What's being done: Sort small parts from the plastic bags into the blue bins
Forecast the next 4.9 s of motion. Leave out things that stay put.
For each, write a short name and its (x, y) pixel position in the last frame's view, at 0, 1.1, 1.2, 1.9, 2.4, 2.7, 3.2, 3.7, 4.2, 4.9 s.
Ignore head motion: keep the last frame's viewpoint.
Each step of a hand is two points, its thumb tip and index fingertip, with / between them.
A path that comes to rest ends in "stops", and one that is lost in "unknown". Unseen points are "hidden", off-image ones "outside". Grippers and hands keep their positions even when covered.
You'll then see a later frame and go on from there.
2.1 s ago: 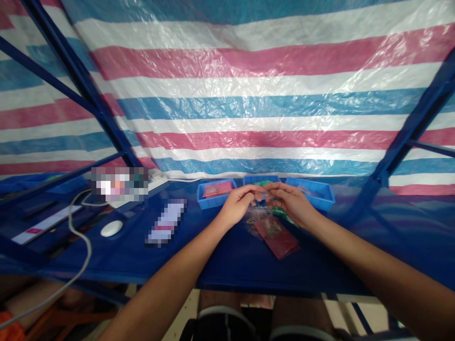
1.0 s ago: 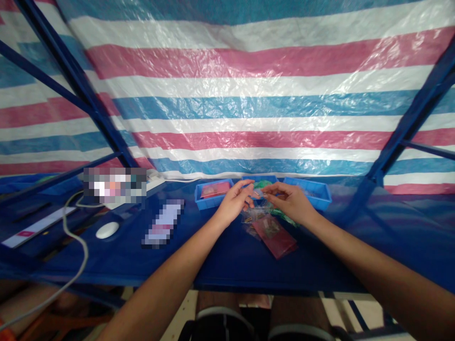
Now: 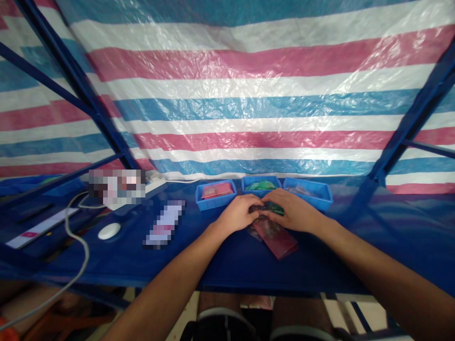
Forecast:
small clear plastic bag: (260, 210) (264, 203) (266, 204) (265, 205) (265, 204) (265, 204) (264, 201) (264, 202) (264, 197) (268, 194)
left hand: (261, 213)/(269, 209) (264, 202)/(261, 187) (265, 203)/(263, 187) (263, 205)/(265, 188) (266, 208)/(273, 189) (267, 208)/(274, 184) (265, 204)/(269, 184) (263, 202)/(267, 180) (264, 198)/(263, 175) (271, 199)/(266, 191)
right hand: (267, 214)/(259, 206) (265, 203)/(267, 196) (265, 203)/(267, 195) (266, 202)/(266, 195) (270, 206)/(268, 196) (270, 205)/(267, 196) (267, 204)/(266, 192) (268, 199)/(269, 191) (269, 197)/(268, 191) (272, 188)/(270, 185)

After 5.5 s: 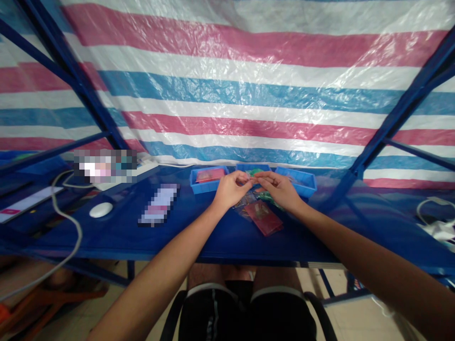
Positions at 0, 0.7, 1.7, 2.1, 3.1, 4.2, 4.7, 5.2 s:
small clear plastic bag: (255, 184) (257, 179) (274, 180) hidden hidden hidden hidden hidden
small clear plastic bag: hidden hidden (249, 199) (250, 193) (256, 191) (257, 192) (259, 186) (258, 187)
left hand: (254, 182)/(251, 180) (255, 182)/(253, 175) (251, 195)/(258, 191) (245, 187)/(255, 186) (254, 189)/(253, 181) (257, 191)/(256, 180) (261, 185)/(258, 181) (260, 183)/(258, 180)
right hand: (258, 180)/(255, 178) (260, 183)/(261, 177) (269, 177)/(270, 180) (264, 182)/(264, 184) (256, 187)/(257, 181) (257, 192)/(256, 181) (260, 182)/(263, 176) (257, 187)/(258, 180)

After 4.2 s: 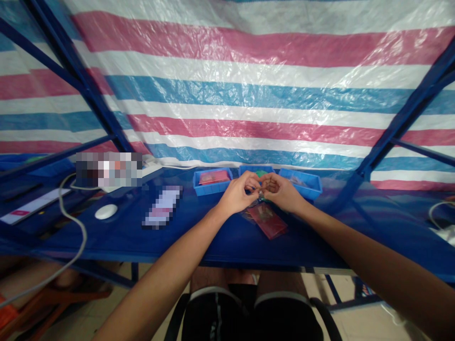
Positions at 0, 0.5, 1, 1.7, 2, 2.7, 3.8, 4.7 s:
small clear plastic bag: (261, 194) (263, 188) (262, 189) (260, 189) (264, 180) (283, 180) hidden hidden
small clear plastic bag: hidden hidden hidden hidden hidden (254, 202) (259, 189) (259, 187)
left hand: (261, 193)/(260, 182) (265, 187)/(263, 183) (264, 185)/(262, 182) (261, 190)/(258, 185) (260, 189)/(257, 183) (258, 198)/(265, 194) (262, 185)/(258, 179) (261, 185)/(258, 175)
right hand: (261, 194)/(260, 183) (264, 184)/(267, 178) (261, 189)/(262, 182) (262, 186)/(261, 179) (270, 177)/(270, 174) (275, 178)/(273, 181) (260, 189)/(261, 182) (261, 189)/(262, 180)

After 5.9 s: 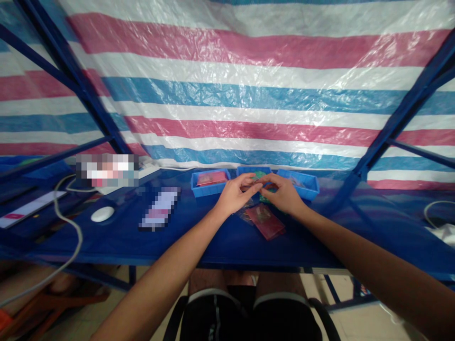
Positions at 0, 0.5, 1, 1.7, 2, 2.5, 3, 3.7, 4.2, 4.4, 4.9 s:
small clear plastic bag: (259, 190) (258, 186) (282, 167) (283, 177) hidden hidden hidden hidden hidden hidden hidden
small clear plastic bag: hidden hidden (246, 203) (245, 198) (255, 187) (258, 188) (256, 189) (256, 189) (256, 188) (257, 188) (253, 189)
left hand: (260, 187)/(259, 177) (258, 188)/(255, 170) (256, 189)/(257, 183) (247, 194)/(255, 188) (253, 185)/(256, 179) (258, 189)/(257, 178) (258, 187)/(254, 177) (252, 175)/(260, 182) (258, 189)/(254, 183) (259, 190)/(256, 181) (255, 180)/(258, 184)
right hand: (260, 189)/(258, 185) (261, 183)/(261, 176) (281, 164)/(284, 162) (278, 169)/(279, 175) (262, 186)/(260, 178) (261, 186)/(263, 180) (258, 191)/(260, 183) (263, 187)/(258, 174) (261, 186)/(260, 178) (259, 188)/(258, 181) (257, 191)/(255, 185)

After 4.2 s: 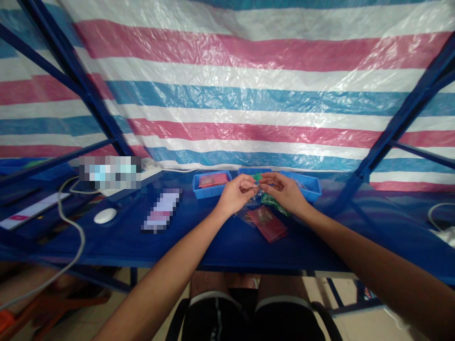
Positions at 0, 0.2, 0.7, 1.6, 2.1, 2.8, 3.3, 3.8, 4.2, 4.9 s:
small clear plastic bag: (258, 190) (258, 190) (255, 192) (293, 178) hidden hidden hidden hidden hidden hidden
left hand: (260, 191)/(255, 185) (261, 192)/(258, 183) (256, 182)/(259, 186) (259, 204)/(261, 199) (254, 186)/(254, 171) (259, 191)/(257, 176) (258, 189)/(251, 176) (257, 193)/(260, 183) (258, 191)/(260, 178) (258, 189)/(256, 182)
right hand: (263, 188)/(262, 179) (261, 190)/(260, 183) (259, 193)/(257, 187) (293, 168)/(290, 166) (266, 188)/(263, 181) (261, 189)/(262, 182) (260, 192)/(261, 187) (258, 193)/(258, 191) (260, 188)/(263, 186) (260, 194)/(258, 193)

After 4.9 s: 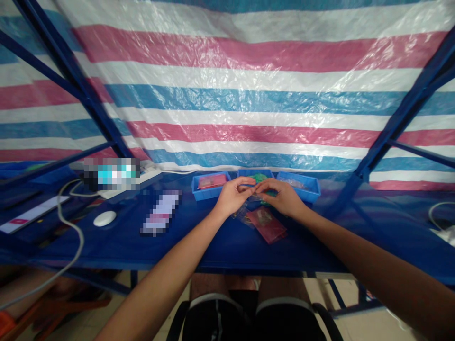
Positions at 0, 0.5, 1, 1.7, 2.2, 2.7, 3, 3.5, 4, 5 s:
small clear plastic bag: (254, 194) (255, 192) (259, 191) (259, 187) (255, 189) (268, 182) (283, 182) hidden hidden hidden
stack of red plastic bags: (267, 224) (267, 224) (267, 224) (267, 224) (267, 224) (267, 224) (266, 223) (263, 217) (258, 210) (264, 195)
left hand: (257, 190)/(255, 183) (258, 187)/(254, 181) (260, 190)/(261, 180) (256, 189)/(257, 178) (254, 187)/(257, 181) (262, 198)/(261, 183) (267, 214)/(270, 201) (266, 214)/(266, 204) (258, 202)/(263, 190) (257, 189)/(262, 180)
right hand: (259, 195)/(257, 194) (258, 192)/(259, 185) (257, 194)/(256, 188) (264, 184)/(266, 183) (259, 192)/(258, 191) (271, 181)/(266, 180) (275, 180)/(276, 179) (265, 187)/(265, 191) (265, 186)/(263, 186) (266, 185)/(263, 177)

